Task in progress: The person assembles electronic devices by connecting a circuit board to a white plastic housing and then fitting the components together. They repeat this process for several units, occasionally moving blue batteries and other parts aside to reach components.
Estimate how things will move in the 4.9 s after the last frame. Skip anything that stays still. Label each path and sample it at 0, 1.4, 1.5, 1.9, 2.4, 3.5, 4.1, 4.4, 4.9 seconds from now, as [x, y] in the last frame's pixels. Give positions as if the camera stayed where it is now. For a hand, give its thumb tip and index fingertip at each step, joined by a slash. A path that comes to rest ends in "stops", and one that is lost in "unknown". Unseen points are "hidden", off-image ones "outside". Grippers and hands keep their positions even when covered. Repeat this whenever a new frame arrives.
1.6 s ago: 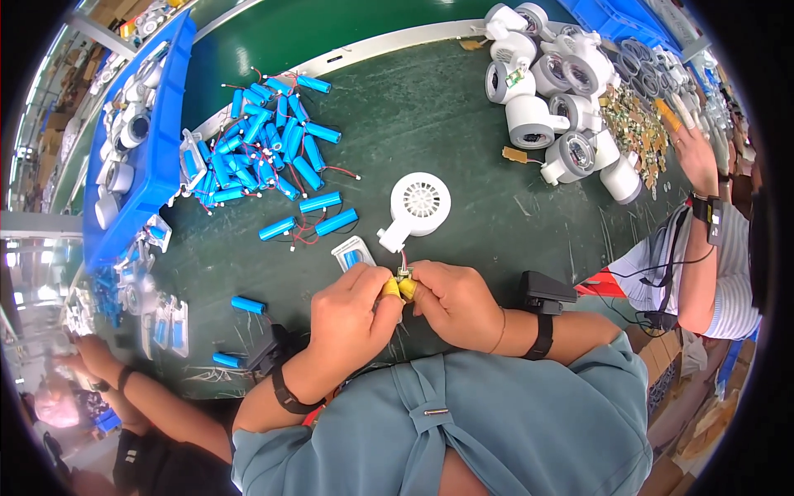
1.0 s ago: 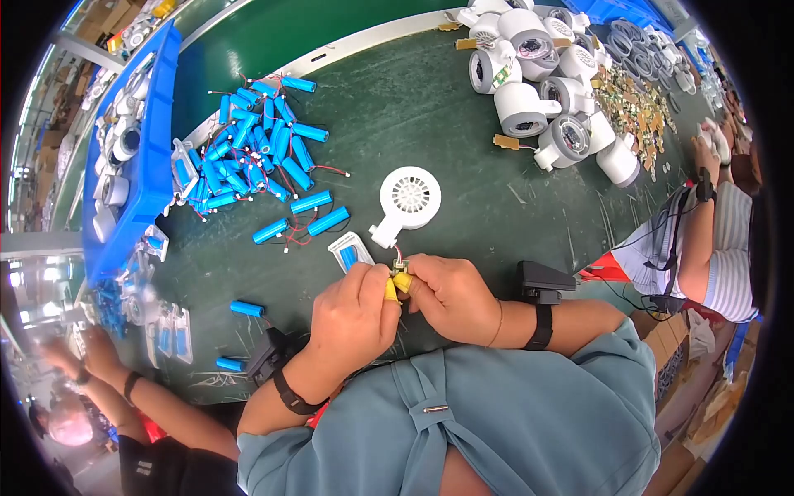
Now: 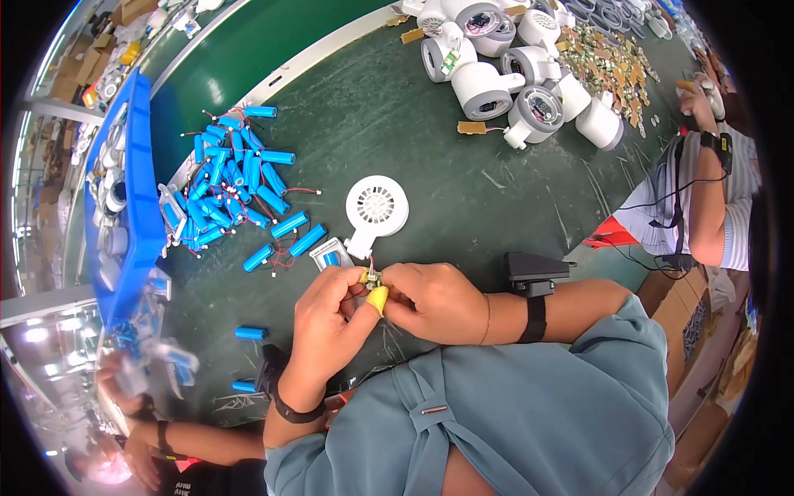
white fan head with wired circuit board: [376, 207] [360, 220] [360, 218] [352, 221] [181, 325] [138, 371] hidden hidden hidden
white housing with blue battery: [330, 257] [344, 290] [345, 288] [341, 291] [182, 382] hidden hidden hidden hidden
white housing with blue battery: hidden hidden hidden hidden hidden [281, 306] [306, 294] [325, 296] [329, 297]
left hand: [371, 300]/[366, 276] [353, 302]/[351, 288] [354, 302]/[351, 288] [344, 299]/[345, 283] [153, 364]/[160, 355] [278, 336]/[253, 306] [297, 279]/[294, 267] [317, 286]/[315, 276] [328, 289]/[321, 276]
right hand: [386, 303]/[393, 289] [373, 238]/[372, 167] [371, 238]/[371, 173] [365, 244]/[361, 187] [391, 225]/[375, 188] [387, 235]/[371, 201] [380, 238]/[365, 207] [406, 107]/[399, 76] [421, 37]/[429, 29]

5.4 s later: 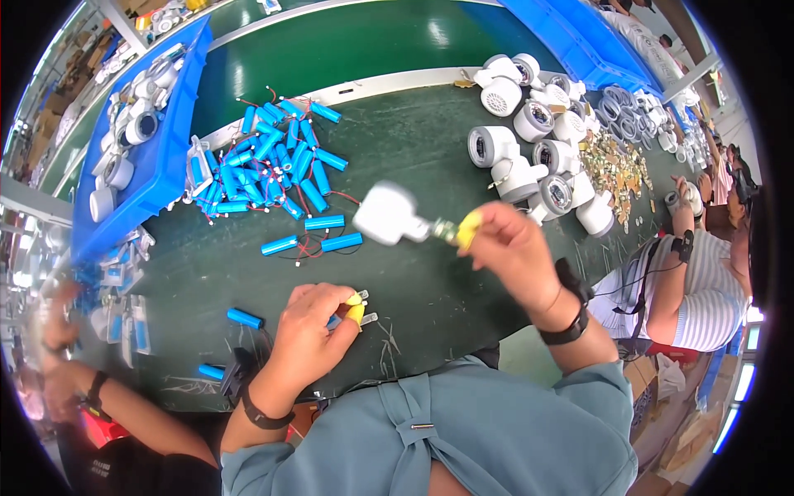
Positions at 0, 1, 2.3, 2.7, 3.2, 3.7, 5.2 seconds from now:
white fan head with wired circuit board: [387, 213] [332, 256] [335, 257] [335, 260] [331, 259] [324, 262] [348, 244]
white housing with blue battery: [344, 317] [344, 342] [353, 351] [359, 355] [331, 359] [305, 356] [308, 341]
left hand: [350, 316]/[354, 296] [348, 332]/[354, 310] [352, 335]/[355, 315] [358, 344]/[361, 318] [342, 340]/[342, 322] [318, 343]/[321, 329] [323, 326]/[325, 311]
right hand: [469, 240]/[463, 228] [389, 319]/[371, 320] [376, 321]/[374, 316] [376, 322]/[374, 315] [367, 341]/[364, 326] [359, 284]/[338, 229] [374, 277]/[374, 211]

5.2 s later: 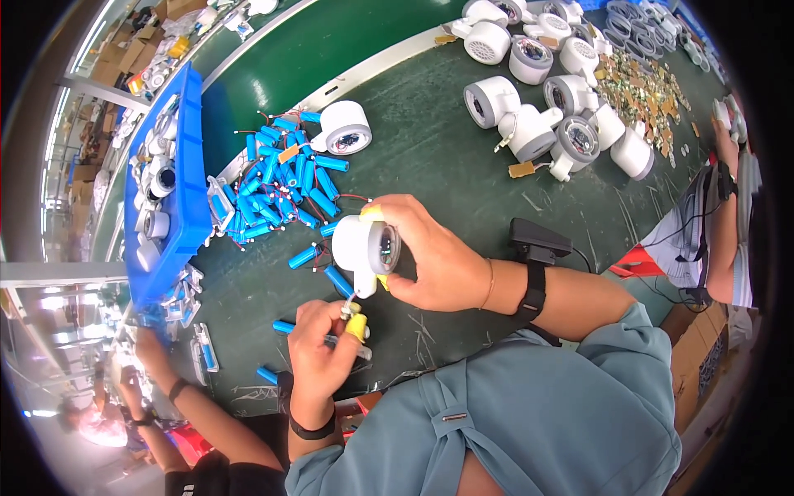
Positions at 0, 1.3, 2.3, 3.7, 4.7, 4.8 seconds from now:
white fan head with wired circuit board: [366, 246] [179, 339] [179, 339] [179, 339] [179, 339] hidden
white fan head with wired circuit board: [344, 128] [344, 128] [398, 158] [400, 169] stops
white housing with blue battery: [345, 343] [199, 361] [199, 361] [199, 361] [199, 361] hidden
white housing with blue battery: hidden hidden [222, 279] [245, 307] [265, 296] [266, 296]
white housing with blue battery: hidden hidden hidden [214, 275] [244, 296] [244, 296]
white housing with blue battery: [220, 206] [220, 206] [220, 206] [215, 258] [203, 284] [203, 284]
left hand: [353, 328]/[351, 315] [181, 356]/[174, 351] [237, 283]/[229, 276] [142, 266]/[173, 248] [251, 307]/[245, 292] [243, 296]/[239, 283]
right hand: [390, 275]/[368, 215] [304, 172]/[296, 148] [435, 209]/[425, 204] [228, 286]/[223, 267] [441, 244]/[433, 230] [436, 233]/[432, 218]

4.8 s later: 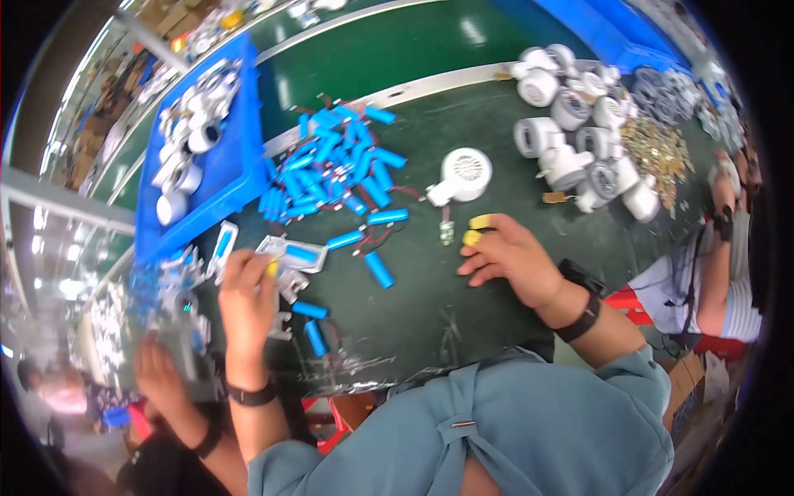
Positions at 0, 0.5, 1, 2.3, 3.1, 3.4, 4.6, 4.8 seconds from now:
white fan head with wired circuit board: [464, 175] [462, 181] [468, 179] [456, 211] [455, 213] [455, 212] [450, 237] [448, 234]
white housing with blue battery: [284, 279] [321, 288] [362, 276] [400, 289] [429, 310] [416, 302] [429, 316] [419, 316]
left hand: [267, 270]/[268, 256] [276, 269]/[274, 253] [378, 300]/[386, 275] [418, 301]/[427, 285] [428, 298]/[435, 278] [432, 298]/[431, 276] [446, 268]/[452, 263] [411, 274]/[422, 262]
right hand: [479, 241]/[471, 229] [431, 235]/[429, 247] [450, 250]/[442, 254] [453, 289]/[443, 298] [453, 286]/[445, 280] [445, 294]/[445, 282] [446, 301]/[434, 288] [444, 302]/[428, 280]

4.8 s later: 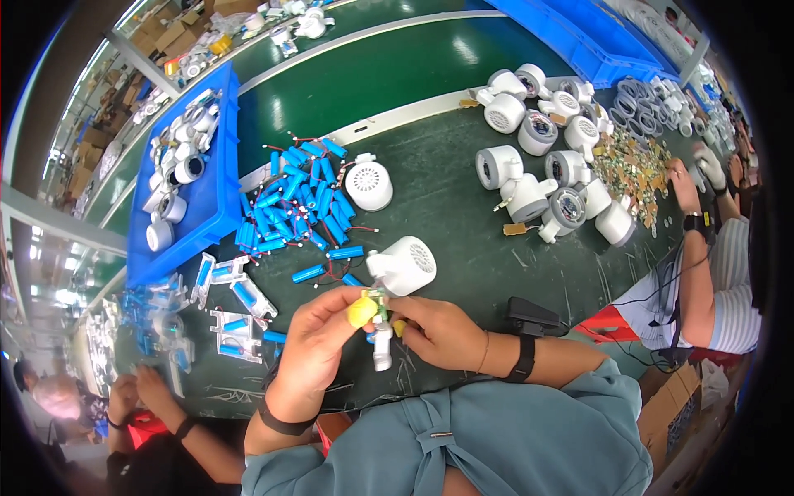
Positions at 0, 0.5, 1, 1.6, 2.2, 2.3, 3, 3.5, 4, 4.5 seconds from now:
white fan head with wired circuit board: [404, 265] [144, 305] [166, 321] stops
white fan head with wired circuit board: [368, 185] [368, 185] [387, 160] [431, 231] [436, 231] [434, 231] [433, 244] [433, 246] [432, 254] [443, 255]
white housing with blue battery: [380, 342] [161, 343] [181, 352] [181, 352] hidden hidden hidden hidden hidden hidden
white housing with blue battery: [251, 298] [251, 298] [251, 298] [251, 298] [305, 307] [340, 315] [376, 300] [381, 303] hidden hidden
left hand: [358, 307]/[373, 294] [131, 317]/[137, 314] [155, 324]/[146, 327] [260, 323]/[268, 312] [289, 325]/[297, 307] [329, 332]/[339, 312] [391, 325]/[399, 309] [391, 329]/[398, 313] [390, 330]/[395, 319] [413, 322]/[405, 325]
right hand: [404, 329]/[388, 308] [404, 289]/[390, 274] [385, 176]/[385, 151] [456, 290]/[435, 272] [415, 297]/[408, 305] [419, 299]/[413, 309] [425, 320]/[414, 328] [422, 322]/[413, 329] [423, 328]/[411, 328] [434, 324]/[425, 317]

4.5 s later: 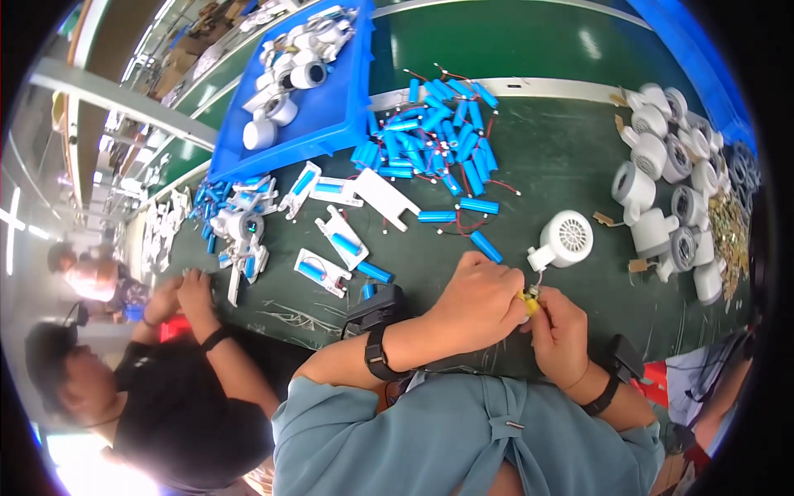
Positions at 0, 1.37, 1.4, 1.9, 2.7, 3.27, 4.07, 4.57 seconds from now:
white fan head with wired circuit board: [566, 239] [544, 233] [545, 231] [546, 232] [545, 206] [529, 229] [523, 232] [521, 234]
white housing with blue battery: hidden [488, 292] [490, 294] [476, 294] [485, 277] [476, 278] [472, 283] [473, 284]
left hand: [515, 298]/[507, 298] [485, 289]/[494, 270] [484, 288]/[494, 269] [469, 290]/[488, 263] [486, 282]/[489, 251] [471, 278]/[477, 259] stops
right hand: [532, 307]/[526, 297] [539, 263]/[572, 206] [537, 261]/[570, 203] [539, 267]/[582, 203] [539, 245]/[582, 181] [525, 262]/[567, 204] [518, 261]/[557, 206] [515, 262]/[554, 208]

